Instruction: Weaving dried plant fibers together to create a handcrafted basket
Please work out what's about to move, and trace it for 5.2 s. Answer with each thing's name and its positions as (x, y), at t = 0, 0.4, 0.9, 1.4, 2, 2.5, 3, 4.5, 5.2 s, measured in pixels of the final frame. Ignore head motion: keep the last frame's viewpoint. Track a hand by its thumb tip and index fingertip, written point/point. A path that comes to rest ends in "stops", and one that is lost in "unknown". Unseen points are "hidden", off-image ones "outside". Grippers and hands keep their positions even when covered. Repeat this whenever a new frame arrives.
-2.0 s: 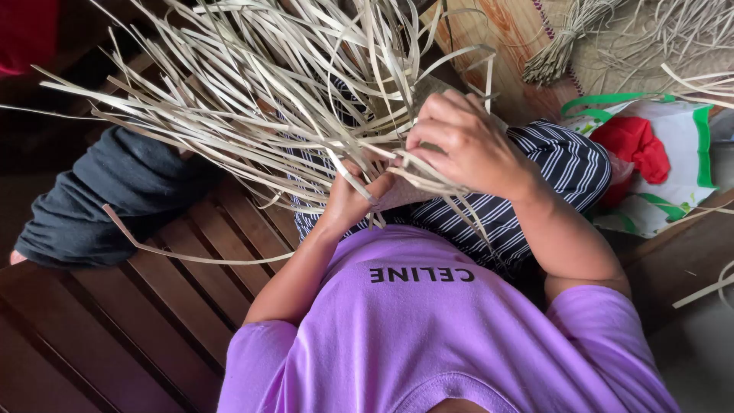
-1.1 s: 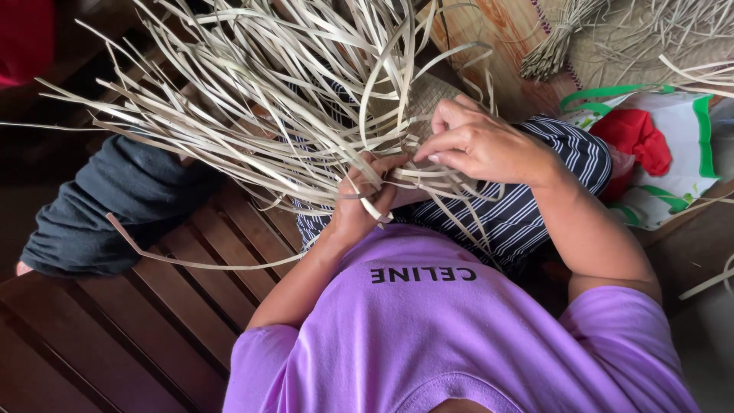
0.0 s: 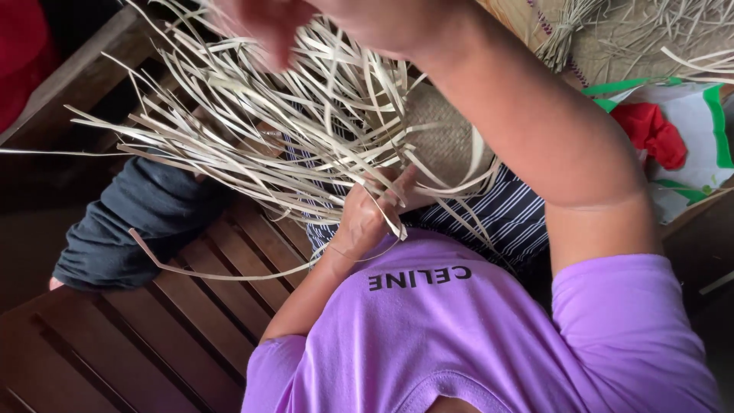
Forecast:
partly woven straw basket with long loose strands: (413, 147) (409, 143) (427, 132) (420, 148) (458, 133) (447, 144) (450, 138) (466, 145) (464, 150)
left hand: (403, 192)/(411, 170) (397, 177)/(400, 160) (412, 160)/(414, 143) (417, 143)/(422, 125) (451, 114)/(447, 118) (409, 139)/(423, 133) (427, 140)/(424, 139) (476, 135)/(467, 149) (453, 91)/(441, 93)
right hand: (313, 87)/(333, 99) (406, 125)/(413, 128) (463, 168)/(469, 171) (499, 193)/(510, 183) (594, 138)/(628, 60) (470, 153)/(466, 127) (464, 148)/(462, 123) (465, 140)/(467, 145) (478, 166)/(482, 167)

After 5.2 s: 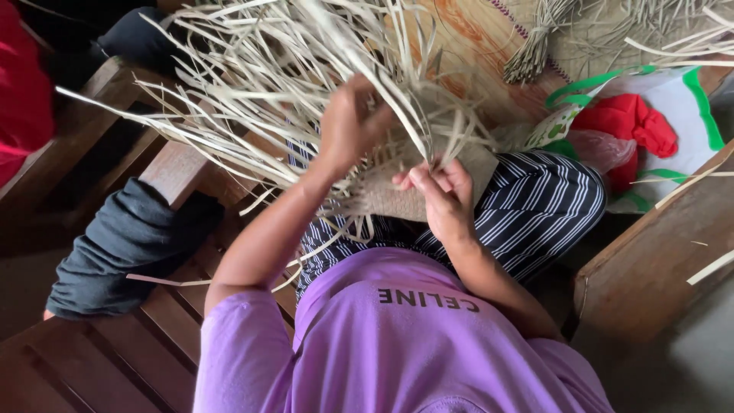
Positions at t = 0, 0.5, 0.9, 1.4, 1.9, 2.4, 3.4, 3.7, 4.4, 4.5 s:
partly woven straw basket with long loose strands: (404, 158) (409, 146) (396, 136) (384, 151) (395, 146) (380, 150) (389, 155) (389, 152) (395, 154) (389, 156)
left hand: (387, 103)/(377, 106) (231, 2)/(245, 6) (215, 69)/(208, 60) (356, 160)/(357, 149) outside/(356, 8) (359, 170)/(354, 150) (376, 203)/(387, 176) (367, 181)/(362, 152) (387, 170)/(369, 168) (382, 166)/(373, 178)
right hand: (414, 172)/(421, 172) (481, 189)/(493, 186) (501, 273)/(516, 308) (383, 149)/(383, 147) (389, 117)/(395, 126) (375, 163)/(395, 145) (380, 144)/(384, 150) (374, 113)/(391, 121) (354, 115)/(360, 126) (351, 103)/(358, 113)

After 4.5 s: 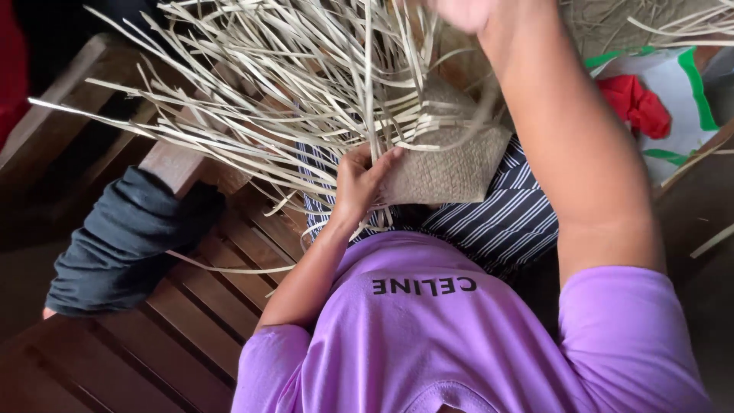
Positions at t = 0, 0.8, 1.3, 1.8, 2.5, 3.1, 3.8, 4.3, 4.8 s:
partly woven straw basket with long loose strands: (413, 143) (411, 147) (405, 149) (402, 150) (399, 154) (405, 152) (414, 142) (420, 131) (424, 130)
left hand: (406, 154)/(395, 167) (406, 160)/(400, 159) (407, 159)/(397, 163) (404, 157)/(389, 157) (389, 174)/(375, 172) (402, 166)/(394, 164) (386, 40)/(352, 5) (273, 27)/(263, 22) (388, 152)/(387, 143)
right hand: (386, 89)/(392, 100) (397, 138)/(398, 144) (397, 134)/(396, 125) (397, 136)/(410, 130) (381, 159)/(386, 148) (384, 164)/(389, 149) (416, 209)/(413, 174) (484, 223)/(465, 236) (559, 194)/(531, 199)

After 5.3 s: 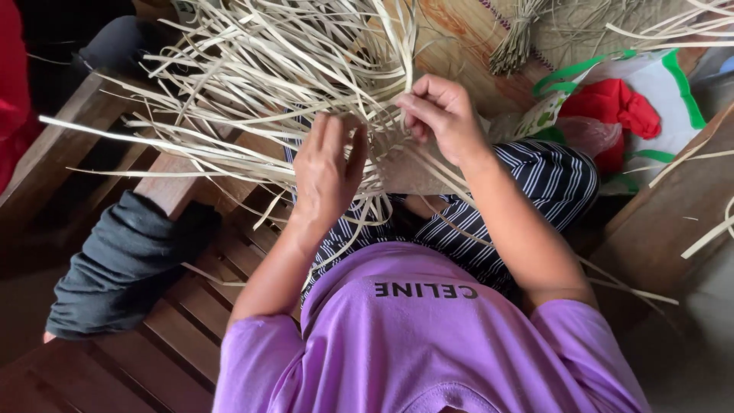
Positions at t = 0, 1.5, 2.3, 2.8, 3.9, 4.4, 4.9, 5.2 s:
partly woven straw basket with long loose strands: (404, 138) (400, 146) (391, 147) (393, 148) (391, 152) (389, 153) (391, 155) (405, 149)
left hand: (366, 133)/(360, 133) (371, 174)/(372, 164) (385, 161)/(382, 158) (391, 151)/(383, 160) (370, 165)/(372, 162) (375, 164)/(367, 162) (369, 183)/(385, 158) (383, 175)/(383, 155)
right hand: (401, 100)/(407, 108) (405, 197)/(424, 163) (380, 68)/(369, 85) (391, 139)/(387, 134) (369, 145)/(371, 145) (378, 147)/(384, 147) (402, 169)/(408, 165) (511, 170)/(528, 151)

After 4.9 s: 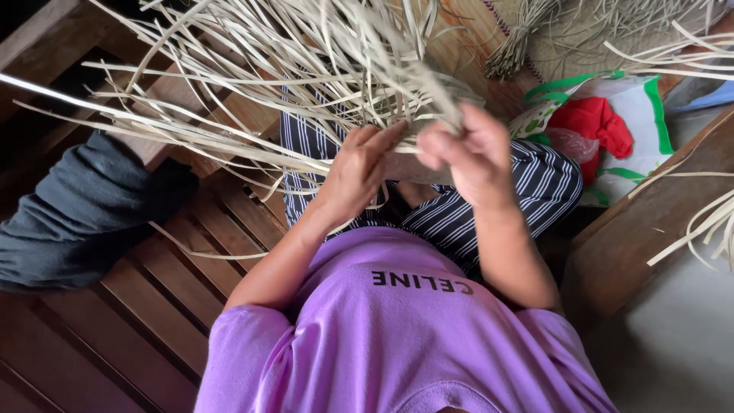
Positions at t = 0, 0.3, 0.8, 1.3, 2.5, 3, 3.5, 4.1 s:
partly woven straw basket with long loose strands: (407, 128) (415, 128) (418, 126) (416, 122) (423, 121) (420, 118) stops
left hand: (379, 155)/(399, 131) (393, 150)/(395, 130) (385, 141)/(375, 147) (387, 121)/(380, 115) (407, 128)/(391, 138) (408, 132)/(397, 125) (390, 91)/(375, 94) (309, 121)/(318, 101)
right hand: (425, 140)/(431, 138) (517, 162)/(536, 146) (498, 157)/(497, 125) (443, 79)/(440, 83) (463, 19)/(445, 29) (386, 59)/(375, 55) (460, 175)/(460, 180) (496, 134)/(496, 115)

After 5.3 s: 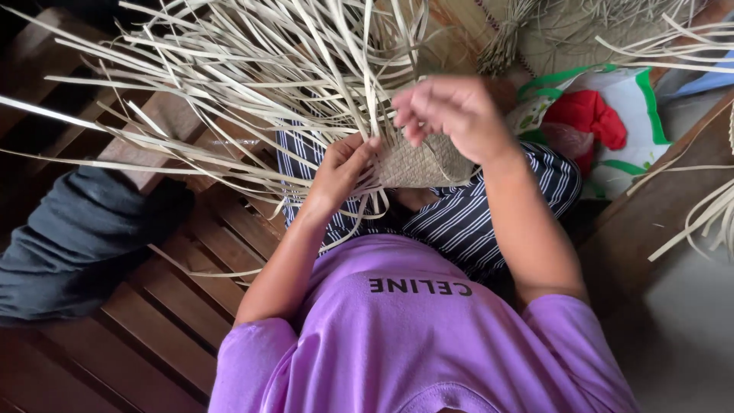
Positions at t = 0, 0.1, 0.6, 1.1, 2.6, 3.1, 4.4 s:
partly woven straw basket with long loose strands: (401, 132) (403, 134) (407, 136) (405, 137) (416, 131) (430, 132) (410, 127)
left hand: (381, 144)/(381, 161) (389, 154)/(391, 159) (389, 156)/(390, 152) (384, 159)/(379, 153) (345, 66)/(334, 21) (387, 40)/(383, 49) (396, 143)/(396, 139)
right hand: (417, 94)/(395, 102) (408, 122)/(393, 118) (396, 141)/(407, 145) (389, 151)/(392, 151) (478, 231)/(466, 236) (496, 201)/(488, 177) (390, 89)/(380, 88)

